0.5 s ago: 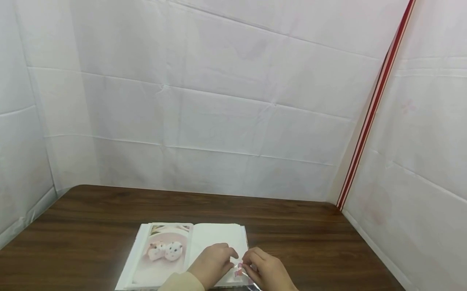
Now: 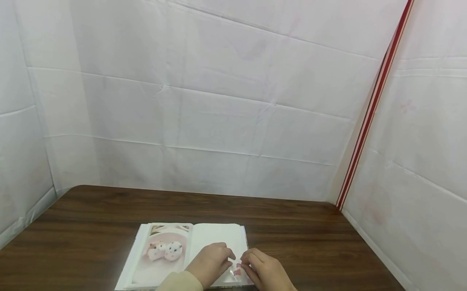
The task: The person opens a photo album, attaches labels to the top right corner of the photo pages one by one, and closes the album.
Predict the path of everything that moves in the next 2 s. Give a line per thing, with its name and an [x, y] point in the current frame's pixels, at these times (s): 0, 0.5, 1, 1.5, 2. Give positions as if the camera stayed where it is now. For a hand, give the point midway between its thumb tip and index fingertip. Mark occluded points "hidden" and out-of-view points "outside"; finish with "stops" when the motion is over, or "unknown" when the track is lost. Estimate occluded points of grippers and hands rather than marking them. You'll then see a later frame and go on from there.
right hand: [236, 262] [237, 261] [236, 260] [232, 280] [233, 279]

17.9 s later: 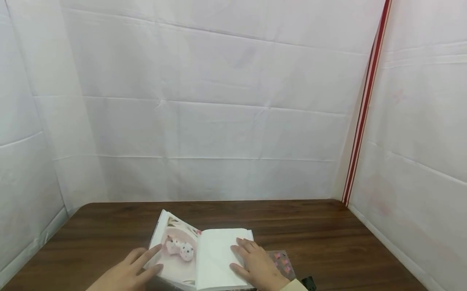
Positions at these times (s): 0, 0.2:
left hand: [162, 278] [170, 267]

